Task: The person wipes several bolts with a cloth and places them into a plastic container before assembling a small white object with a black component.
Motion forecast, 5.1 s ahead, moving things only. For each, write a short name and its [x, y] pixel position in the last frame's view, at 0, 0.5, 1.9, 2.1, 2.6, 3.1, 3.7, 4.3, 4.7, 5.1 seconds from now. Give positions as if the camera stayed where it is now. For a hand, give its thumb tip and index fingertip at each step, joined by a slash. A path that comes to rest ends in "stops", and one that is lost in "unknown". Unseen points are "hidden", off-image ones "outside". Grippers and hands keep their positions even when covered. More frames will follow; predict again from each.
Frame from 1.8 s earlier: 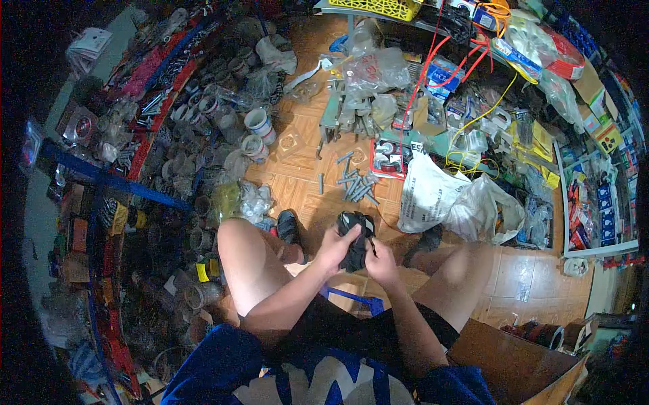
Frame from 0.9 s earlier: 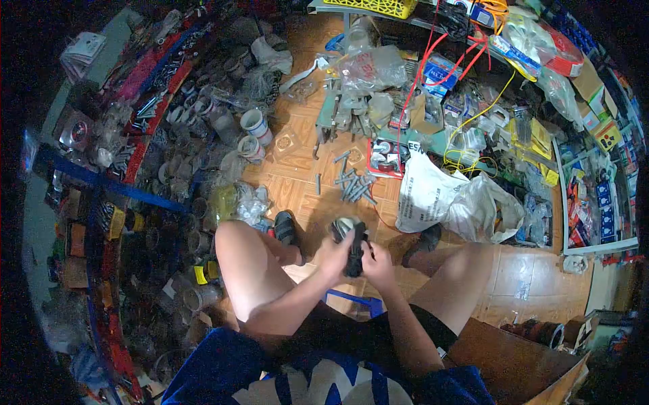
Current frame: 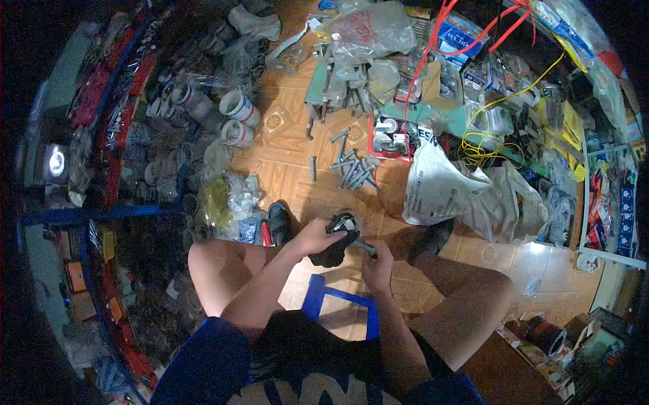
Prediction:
black cloth: [333, 246] [354, 171] [332, 233] [331, 233] [327, 222] [327, 281] [312, 293] [329, 305] [333, 296] [341, 304]
left hand: [344, 235]/[339, 234] [347, 178]/[343, 175] [350, 235]/[348, 232] [351, 234]/[348, 231] [355, 230]/[348, 228] [334, 268]/[329, 259] [317, 281]/[316, 279] [331, 295]/[320, 288] [337, 296]/[330, 285] [340, 302]/[331, 292]
right hand: [362, 247]/[365, 243] [364, 250]/[370, 243] [357, 249]/[356, 247] [356, 256]/[357, 252] [355, 247]/[354, 245] [341, 270]/[348, 254] [327, 305]/[335, 287] [337, 294]/[335, 285] [320, 312]/[336, 287] [357, 291]/[348, 282]

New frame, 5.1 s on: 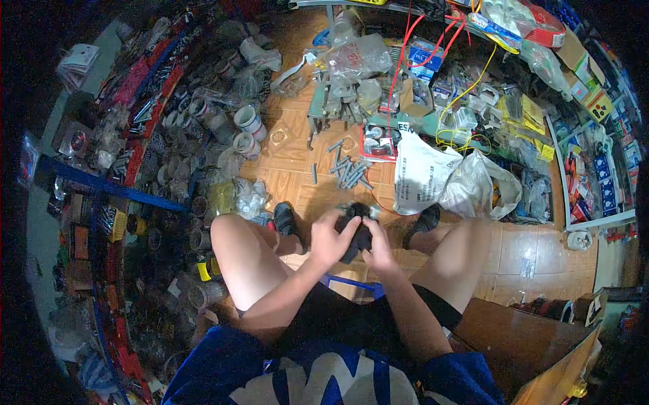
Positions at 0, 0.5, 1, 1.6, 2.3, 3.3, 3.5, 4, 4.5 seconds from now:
black cloth: [355, 231] [360, 269] [358, 268] [351, 249] [367, 241] [370, 227] [368, 227] [365, 225] [362, 222]
steel bolt: [372, 213] [352, 229] [350, 225] [340, 215] [357, 231] [358, 231] [362, 216] [349, 181] hidden
left hand: [355, 220]/[346, 218] [352, 225]/[362, 217] [353, 231]/[353, 222] [327, 197]/[328, 194] [353, 236]/[359, 221] [353, 228]/[360, 235] [361, 217]/[364, 211] [335, 181]/[333, 185] [349, 215]/[349, 215]
right hand: [366, 218]/[358, 217] [344, 244]/[341, 251] [342, 243]/[341, 236] [347, 223]/[340, 230] [367, 216]/[359, 219] [366, 212]/[370, 220] [371, 203]/[366, 210] [375, 211]/[364, 216] [371, 207]/[365, 213]

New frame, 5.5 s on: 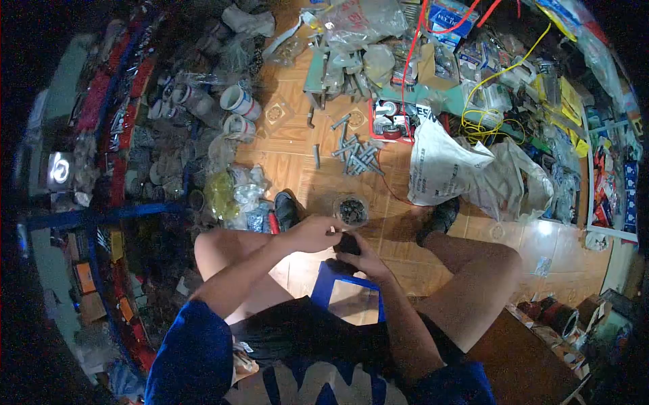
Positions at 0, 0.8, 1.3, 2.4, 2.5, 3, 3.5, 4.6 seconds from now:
black cloth: [346, 253] [329, 271] [340, 285] [337, 287] [340, 285] [345, 267] [351, 168] [361, 212]
steel bolt: [336, 231] [406, 214] [367, 260] [373, 243] [373, 243] [369, 238] hidden [360, 186]
left hand: [338, 236]/[339, 230] [328, 274]/[323, 255] [340, 270]/[346, 265] [349, 286]/[355, 276] [349, 285]/[354, 274] [354, 264]/[354, 253] [356, 164]/[348, 163] [366, 211]/[360, 201]
right hand: [338, 253]/[342, 236] [397, 236]/[388, 237] [339, 297]/[339, 305] [364, 273]/[363, 269] [368, 270]/[367, 264] [371, 243]/[365, 231] [343, 249]/[344, 243] [342, 250]/[342, 247]

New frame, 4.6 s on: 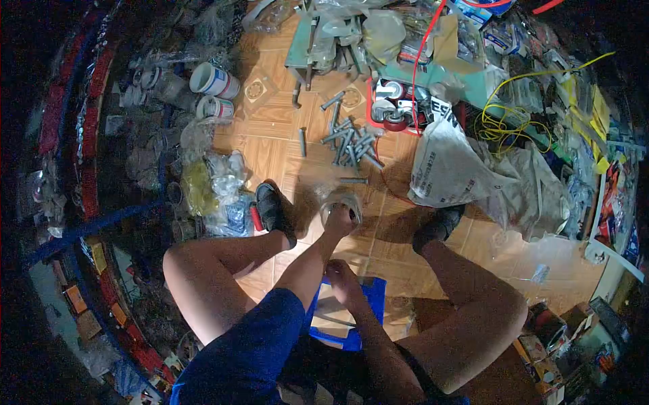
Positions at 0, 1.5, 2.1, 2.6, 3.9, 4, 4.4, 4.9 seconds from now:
black cloth: [352, 215] [351, 213] [344, 318] [247, 354] [311, 398] [309, 393] [319, 386] [275, 356]
steel bolt: hidden hidden [362, 283] [415, 382] [337, 376] [337, 375] [332, 373] [326, 371]
left hand: [358, 214]/[351, 201] [350, 207]/[341, 206] [336, 334]/[349, 318] [222, 343]/[245, 337] [320, 398]/[308, 397] [322, 393]/[308, 393] [331, 387]/[319, 384] [260, 347]/[255, 337]
right hand: [326, 270]/[327, 264] [342, 259]/[340, 257] [376, 282]/[358, 273] [445, 387]/[441, 375] [340, 374]/[343, 374] [339, 376]/[342, 376] [342, 372]/[343, 372] [315, 374]/[317, 362]

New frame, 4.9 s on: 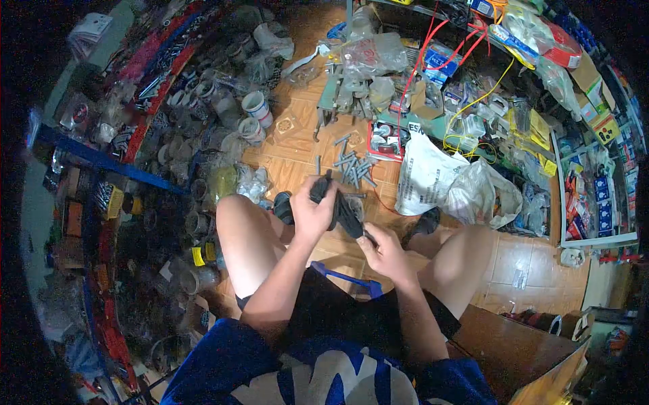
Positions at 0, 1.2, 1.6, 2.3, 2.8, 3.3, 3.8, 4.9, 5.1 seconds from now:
black cloth: [337, 205] [384, 223] [372, 220] [366, 221] [359, 197] [346, 168] [357, 209] [335, 220] [336, 212]
steel bolt: [368, 237] hidden hidden [379, 216] [375, 198] hidden hidden hidden hidden
left hand: [334, 184]/[329, 183] [388, 236]/[385, 206] [374, 229]/[369, 204] [373, 235]/[373, 210] [363, 202]/[360, 194] [350, 169]/[340, 166] [350, 214]/[348, 213] [353, 217]/[353, 211] [352, 220]/[350, 217]
right hand: [359, 240]/[360, 232] [407, 212]/[392, 204] [386, 210]/[376, 218] [381, 209]/[382, 216] [381, 201]/[378, 199] [355, 221]/[356, 217] [345, 221]/[347, 215] [364, 214]/[364, 211] [368, 215]/[367, 214]

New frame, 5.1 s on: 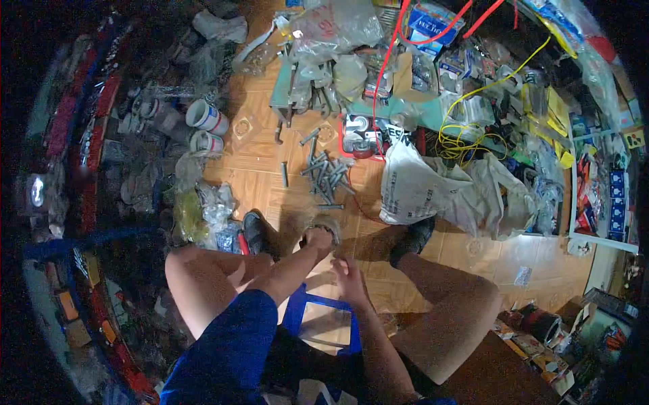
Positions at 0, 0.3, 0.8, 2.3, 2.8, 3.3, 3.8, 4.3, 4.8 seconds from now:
black cloth: [306, 239] [306, 281] [284, 343] [310, 331] [313, 351] [221, 290] [229, 264] [239, 231] [243, 230]
steel bolt: hidden hidden hidden [330, 323] [337, 334] [365, 294] [343, 266] [340, 191] hidden
left hand: [325, 248]/[324, 242] [319, 279]/[318, 268] [289, 340]/[282, 330] [301, 342]/[295, 330] [312, 356]/[321, 336] [223, 291]/[223, 283] [233, 262]/[235, 257] [246, 237]/[246, 231] [254, 236]/[255, 232]
right hand: [335, 266]/[335, 260] [333, 264]/[328, 259] [298, 322]/[296, 304] [326, 325]/[327, 316] [327, 339]/[329, 331] [384, 298]/[382, 294] [349, 260]/[354, 263] [341, 194]/[342, 197] [340, 213]/[340, 211]

